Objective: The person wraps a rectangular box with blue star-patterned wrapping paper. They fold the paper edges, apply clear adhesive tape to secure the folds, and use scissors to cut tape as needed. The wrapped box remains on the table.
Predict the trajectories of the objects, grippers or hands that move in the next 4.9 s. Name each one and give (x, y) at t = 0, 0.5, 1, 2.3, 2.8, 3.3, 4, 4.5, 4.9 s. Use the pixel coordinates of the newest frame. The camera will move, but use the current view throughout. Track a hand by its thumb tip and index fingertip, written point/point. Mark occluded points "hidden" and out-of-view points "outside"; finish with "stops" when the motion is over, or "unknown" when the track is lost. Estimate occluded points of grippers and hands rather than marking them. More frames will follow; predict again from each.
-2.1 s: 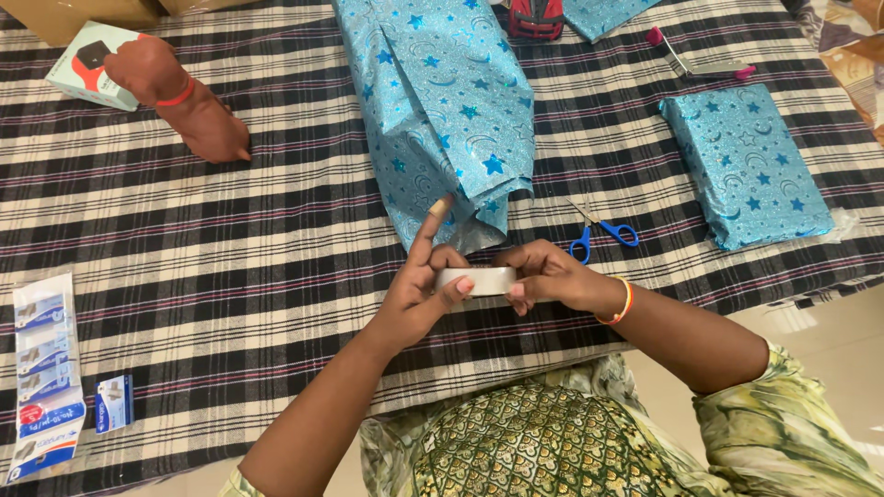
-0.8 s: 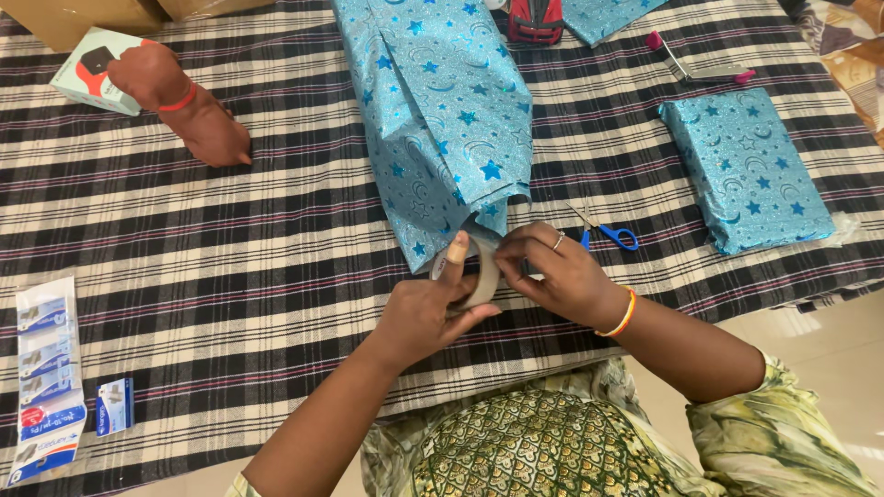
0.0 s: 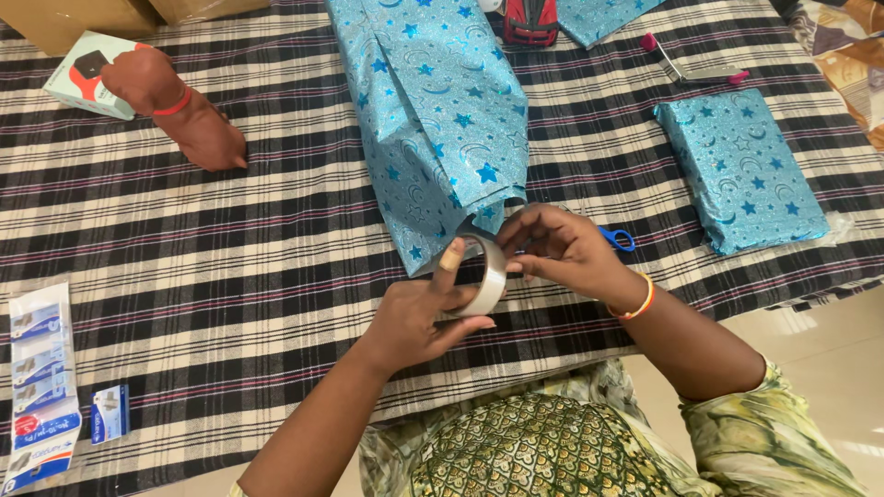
roll of clear tape: (472, 275) (468, 268) (472, 293) (501, 378) (543, 339) (512, 331) (490, 382) (467, 387) (431, 394)
left hand: (489, 328)/(454, 239) (487, 315)/(460, 242) (500, 336)/(443, 219) (466, 397)/(410, 281) (549, 400)/(431, 280) (538, 369)/(446, 279) (490, 419)/(421, 303) (448, 422)/(417, 327) (396, 413)/(351, 296)
right hand: (519, 264)/(511, 238) (510, 265)/(502, 251) (514, 295)/(510, 285) (599, 306)/(593, 304) (578, 302)/(578, 305) (601, 316)/(600, 314) (631, 308)/(630, 306) (647, 296)/(645, 294) (653, 266)/(650, 271)

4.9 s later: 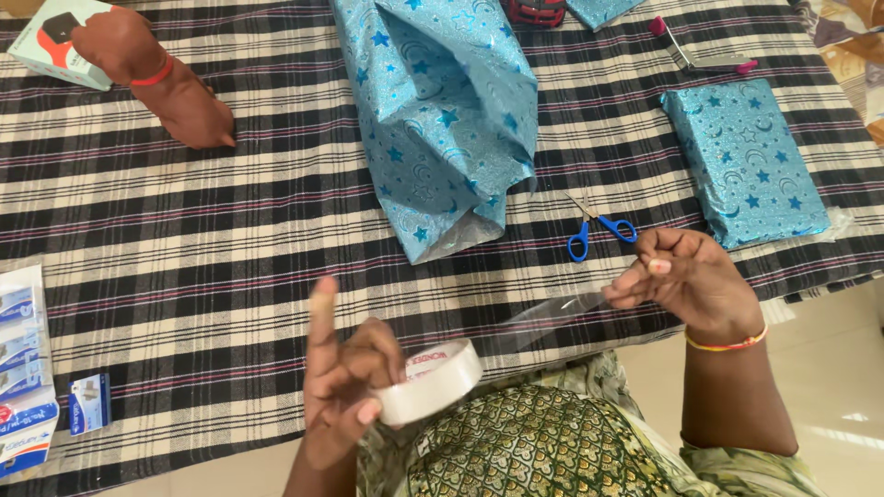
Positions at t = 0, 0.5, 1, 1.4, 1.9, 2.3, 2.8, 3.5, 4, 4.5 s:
roll of clear tape: (427, 382) (445, 348) (463, 357) (480, 393) (486, 398) (479, 397) (471, 370) (509, 374) (503, 378) (502, 369)
blue-handled scissors: (594, 225) (594, 225) (594, 225) (594, 225) (594, 225) (594, 225) (594, 225) (571, 225) (599, 231) (726, 244)
left hand: (391, 401)/(345, 281) (455, 393)/(424, 237) (472, 391)/(493, 237) (476, 436)/(504, 265) (475, 448)/(493, 270) (466, 451)/(457, 262) (485, 437)/(373, 278) (525, 442)/(419, 314) (512, 451)/(404, 303) (512, 441)/(405, 294)
right hand: (650, 256)/(646, 261) (645, 249)/(640, 254) (654, 241)/(650, 242) (641, 235)/(641, 237) (636, 227)/(637, 227) (644, 231)/(616, 203) (613, 205)/(619, 203) (568, 250)/(601, 227) (608, 249)/(615, 230) (727, 281)/(696, 274)

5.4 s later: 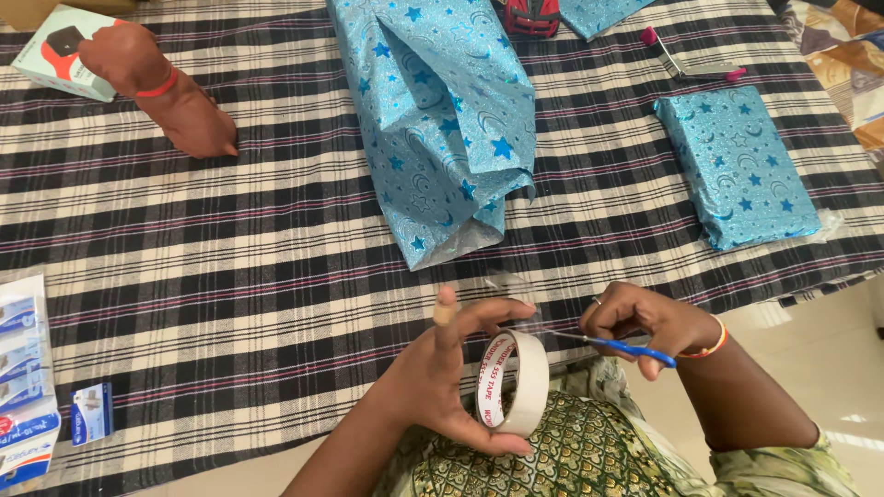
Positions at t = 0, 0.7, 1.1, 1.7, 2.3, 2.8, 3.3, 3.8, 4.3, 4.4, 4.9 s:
roll of clear tape: (512, 384) (515, 388) (512, 385) (518, 385) (518, 389) (515, 392) (487, 399) (488, 413) (497, 418) (492, 420) (455, 424)
blue-handled scissors: (605, 344) (594, 356) (607, 353) (602, 360) (589, 363) (600, 362) (604, 243) (588, 220) stops
strip of clear tape: hidden hidden hidden hidden hidden hidden (510, 309) (504, 284) (528, 272) (532, 291) (530, 322)
left hand: (518, 460)/(445, 291) (516, 466)/(444, 287) (514, 465)/(442, 285) (527, 464)/(467, 303) (525, 473)/(466, 303) (522, 475)/(463, 302) (491, 481)/(405, 289) (481, 485)/(406, 272) (481, 467)/(425, 253) (474, 467)/(423, 247) (421, 437)/(412, 239)
right hand: (658, 381)/(639, 355) (643, 377)/(634, 369) (663, 366)/(638, 377) (655, 385)/(636, 375) (635, 394)/(628, 374) (656, 381)/(637, 377) (616, 268)/(635, 250) (588, 272)/(580, 246) (544, 320)/(535, 298) (550, 315)/(541, 303) (568, 324)/(567, 317)

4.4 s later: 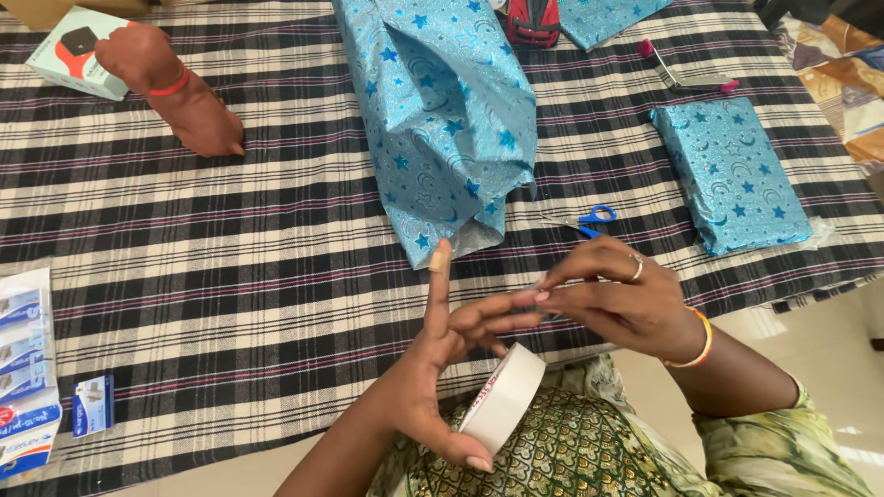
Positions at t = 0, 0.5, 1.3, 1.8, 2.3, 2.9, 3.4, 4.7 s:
roll of clear tape: (501, 402) (466, 402) (271, 200) (253, 193) stops
large box in blue star wrapping paper: (439, 98) (439, 98) (439, 98) (430, 63) (439, 59) (481, 92) (507, 106) (501, 111)
strip of clear tape: (537, 287) (535, 318) (624, 281) (597, 201) (582, 206) hidden hidden (557, 109)
left hand: (480, 455)/(431, 244) (430, 423)/(420, 236) (314, 219)/(247, 82) outside outside (345, 140)/(166, 100) (436, 176)/(383, 42) (550, 98)/outside
right hand: (554, 312)/(545, 299) (572, 321)/(571, 312) (632, 242)/(627, 251) (613, 186)/(605, 196) (579, 175)/(569, 180) (665, 123)/(667, 117) outside (565, 113)/(569, 100)

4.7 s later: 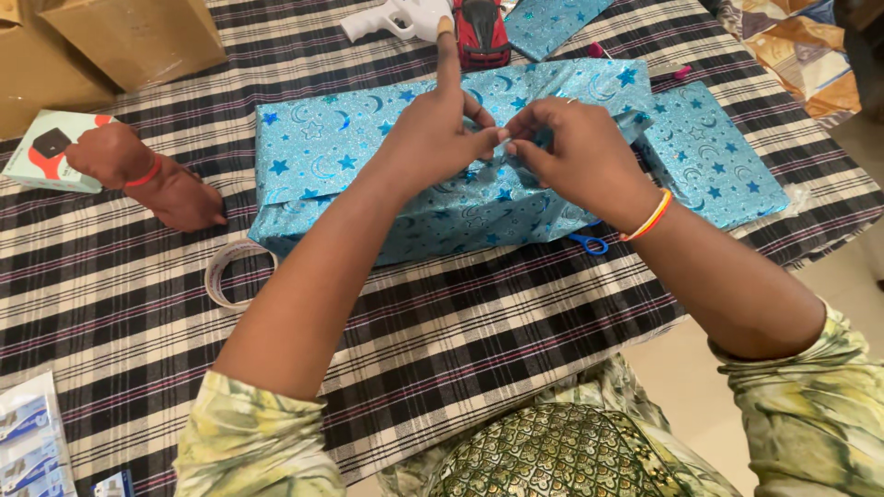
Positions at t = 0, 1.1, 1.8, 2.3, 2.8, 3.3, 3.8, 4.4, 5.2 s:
large box in blue star wrapping paper: (445, 163) (440, 164) (443, 161) (438, 162) (435, 163) (435, 161) (429, 164) (433, 163) (418, 169)
strip of clear tape: (503, 146) (513, 149) (517, 150) (521, 147) (518, 169) (522, 170) (523, 179) (521, 185) (519, 186)
left hand: (494, 136)/(437, 23) (499, 138)/(436, 44) (494, 121)/(422, 38) (500, 117)/(464, 1) (498, 138)/(470, 14) (504, 140)/(471, 18) (500, 144)/(414, 24) (496, 143)/(450, 36) (475, 178)/(418, 95)
right hand: (510, 149)/(512, 136) (511, 194)/(522, 126) (551, 207)/(541, 193) (570, 208)/(542, 198) (563, 235)/(543, 214) (561, 235)/(540, 213) (529, 293)/(506, 267) (544, 214)/(504, 183) (624, 219)/(598, 205)

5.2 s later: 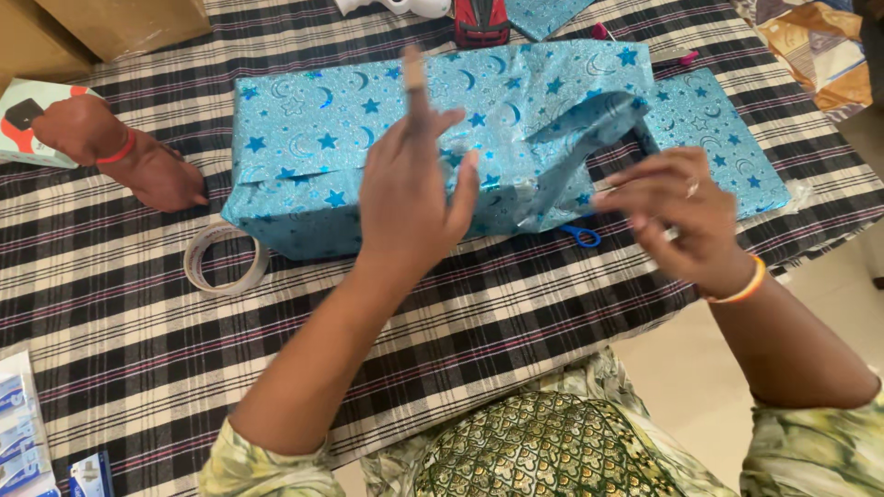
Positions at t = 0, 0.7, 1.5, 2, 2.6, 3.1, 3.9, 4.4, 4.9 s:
blue-handled scissors: (579, 235) (573, 239) (603, 242) (671, 209) (587, 198) (580, 201) (579, 200) (569, 200) (563, 203)
left hand: (473, 162)/(415, 72) (515, 220)/(434, 148) (523, 234)/(438, 152) (517, 242)/(422, 163) (516, 240)/(417, 160) (515, 239)/(414, 162) (516, 241)/(419, 164) stops
right hand: (625, 209)/(599, 194) (585, 240)/(592, 223) (615, 264)/(637, 245) (665, 243)/(660, 248) (626, 197)/(642, 206) (607, 212)/(629, 216) (614, 205)/(627, 206) (602, 208)/(612, 209) (595, 217)/(609, 217)

